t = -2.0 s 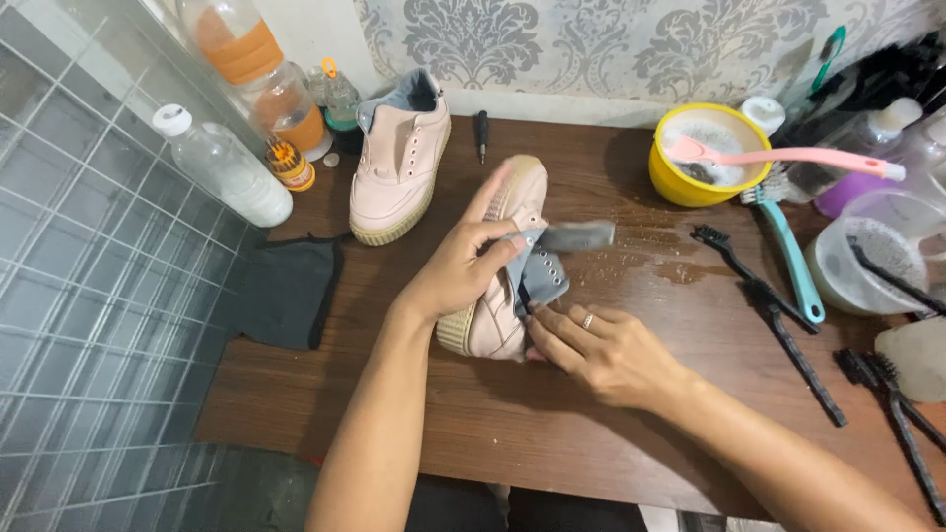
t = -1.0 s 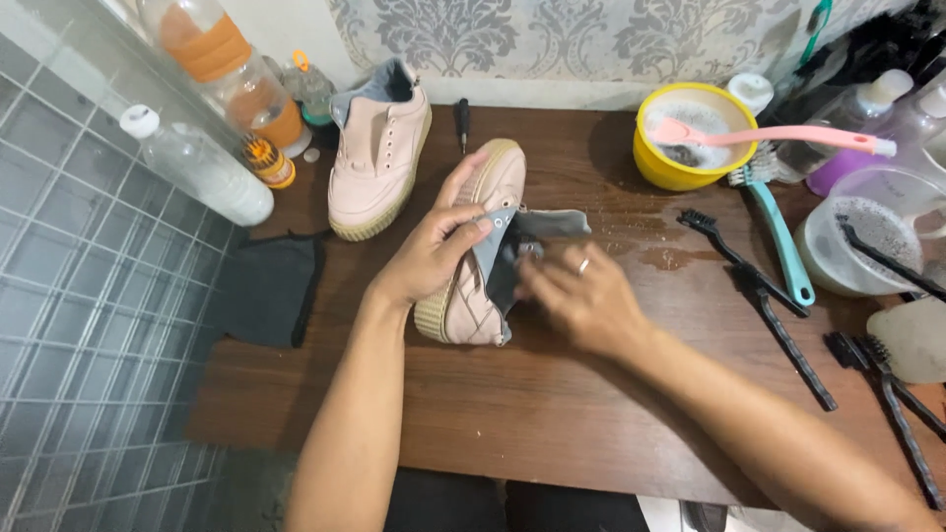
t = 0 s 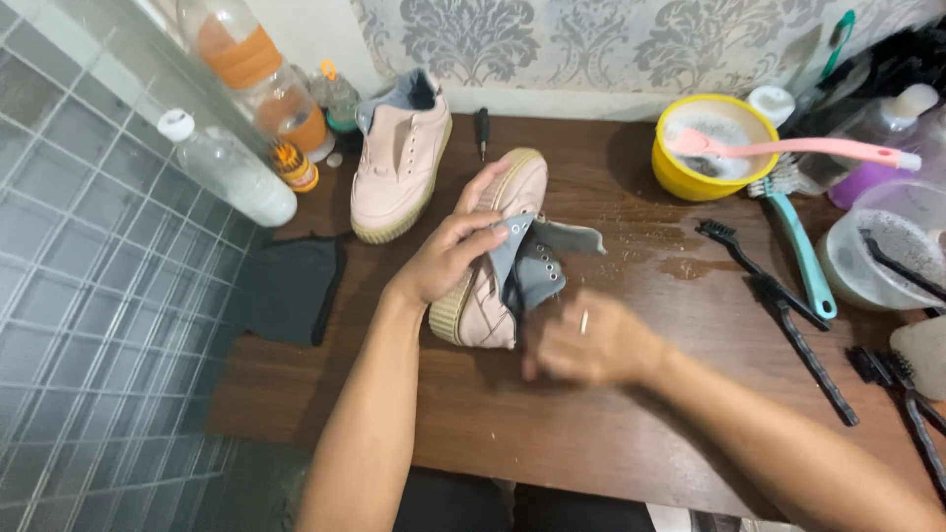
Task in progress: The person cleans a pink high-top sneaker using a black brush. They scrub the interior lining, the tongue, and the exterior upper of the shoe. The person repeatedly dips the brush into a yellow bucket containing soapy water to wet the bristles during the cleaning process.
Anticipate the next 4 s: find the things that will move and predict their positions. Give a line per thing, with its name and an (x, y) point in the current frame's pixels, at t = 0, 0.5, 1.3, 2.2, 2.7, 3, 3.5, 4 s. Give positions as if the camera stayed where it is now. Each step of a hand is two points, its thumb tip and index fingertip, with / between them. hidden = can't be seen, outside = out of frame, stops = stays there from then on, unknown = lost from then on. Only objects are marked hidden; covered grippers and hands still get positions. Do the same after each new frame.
black cleaning brush: (519, 318) (516, 324) (544, 266) (536, 281) (539, 272) (581, 323) (750, 142) (766, 139)
left hand: (506, 234)/(512, 247) (504, 234)/(508, 249) (506, 237)/(510, 253) (509, 238)/(517, 248) (509, 236)/(517, 242) (503, 231)/(509, 244) (498, 222)/(496, 244) (480, 209)/(477, 236)
right hand: (539, 359)/(543, 354) (519, 382)/(527, 373) (536, 305)/(541, 289) (534, 311)/(538, 296) (544, 301)/(542, 285) (588, 380)/(581, 349) (767, 123)/(760, 145) (766, 128)/(774, 141)

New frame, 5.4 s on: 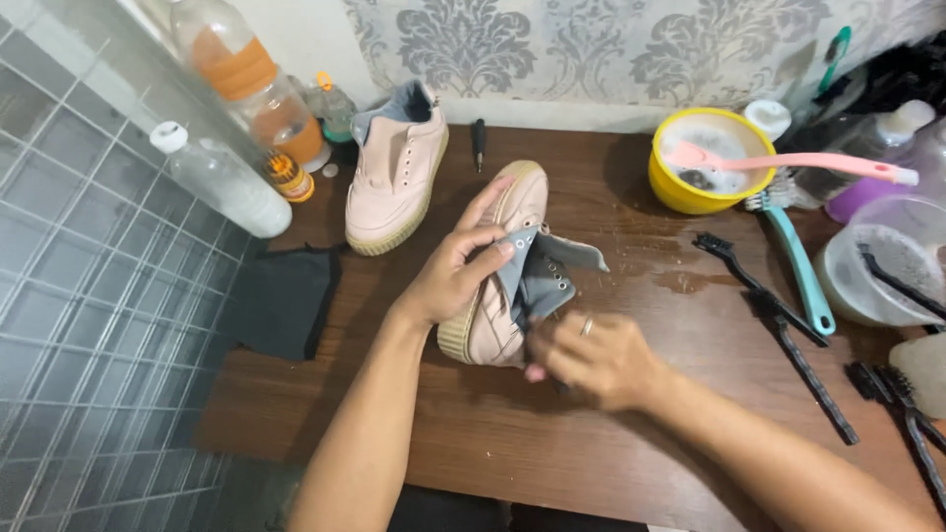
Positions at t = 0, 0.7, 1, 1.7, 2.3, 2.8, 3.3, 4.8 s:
black cleaning brush: (526, 331) (533, 302) (531, 311) (541, 287) (542, 272) (527, 300) (521, 328) (545, 266)
right hand: (542, 366)/(529, 349) (544, 324)/(545, 311) (553, 333)/(528, 314) (546, 313)/(553, 303) (549, 304)/(545, 295) (550, 324)/(535, 303) (547, 377)/(528, 353) (553, 301)/(543, 282)

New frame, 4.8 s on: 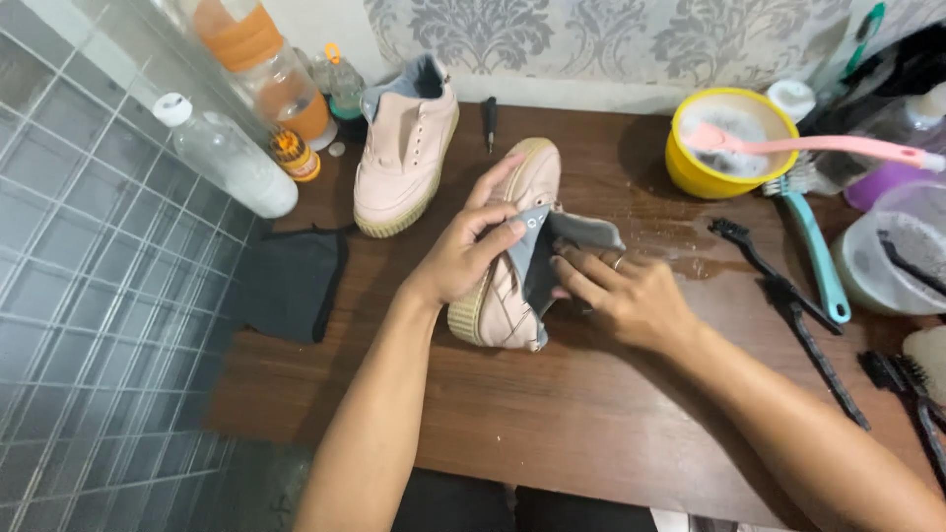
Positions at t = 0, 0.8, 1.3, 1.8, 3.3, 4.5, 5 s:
black cleaning brush: (559, 254) (552, 274) (536, 321) (533, 321) (555, 280) (560, 265) (546, 285)
right hand: (566, 290)/(556, 270) (557, 301)/(546, 284) (552, 364)/(548, 359) (556, 365)/(529, 349) (576, 294)/(560, 274) (569, 294)/(561, 277) (555, 306)/(556, 289)

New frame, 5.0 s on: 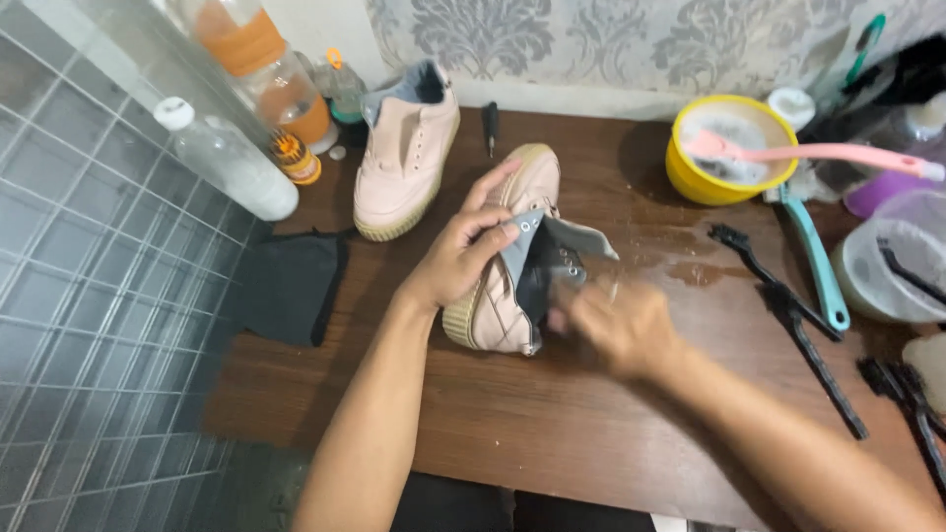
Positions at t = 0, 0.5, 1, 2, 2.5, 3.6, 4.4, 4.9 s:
black cleaning brush: (544, 291) (531, 332) (536, 314) (552, 285) (534, 326) (541, 309) (562, 273) (563, 266)
right hand: (554, 313)/(555, 295) (530, 388)/(536, 361) (554, 350)/(544, 344) (571, 311)/(562, 302) (557, 385)/(536, 370) (557, 344)/(542, 321) (582, 306)/(574, 298) (584, 298)/(565, 283)

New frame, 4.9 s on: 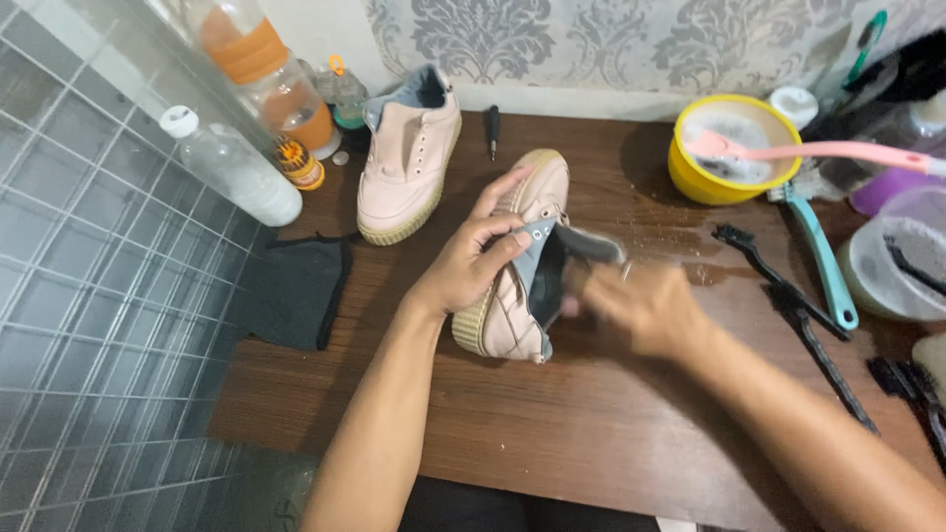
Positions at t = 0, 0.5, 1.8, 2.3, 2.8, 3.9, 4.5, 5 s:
black cleaning brush: (568, 269) (753, 242) (770, 265) (567, 299) (560, 290) (552, 290) (559, 274) (561, 259)
left hand: (530, 240)/(533, 251) (518, 228)/(521, 254) (495, 205)/(509, 219) (533, 233)/(531, 247) (543, 243)/(540, 258) (537, 241)/(533, 256) stops
right hand: (589, 302)/(570, 286) (923, 313)/(805, 279) (807, 290)/(800, 259) (590, 314)/(574, 297) (585, 318)/(566, 302) (576, 335)/(554, 314) (570, 308)/(551, 288) (576, 287)/(562, 268)

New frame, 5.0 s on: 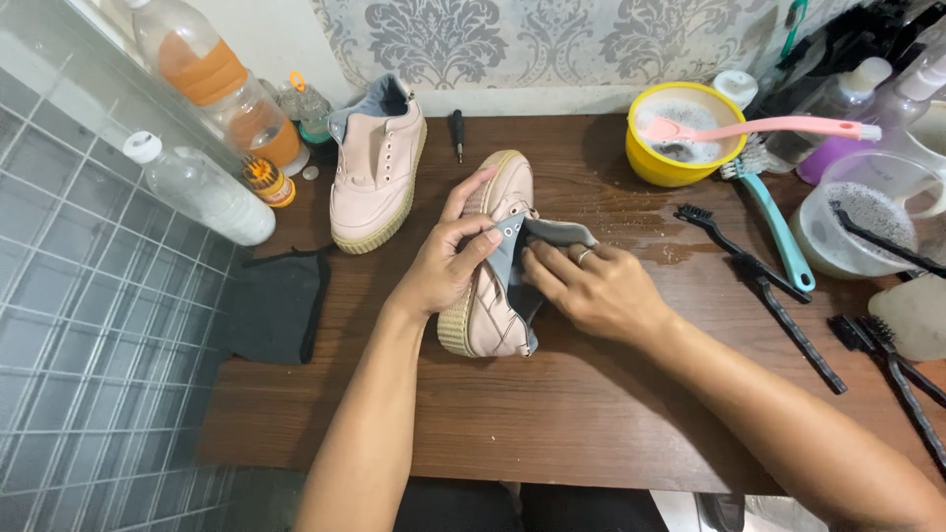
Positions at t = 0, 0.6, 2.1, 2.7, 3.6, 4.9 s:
black cleaning brush: (526, 248) (523, 250) (533, 288) (527, 293) (544, 265) (532, 325)
right hand: (543, 274)/(528, 257) (540, 279)/(519, 263) (548, 307)/(551, 300) (539, 316)/(545, 308) (558, 299)/(543, 282) (553, 361)/(534, 346)

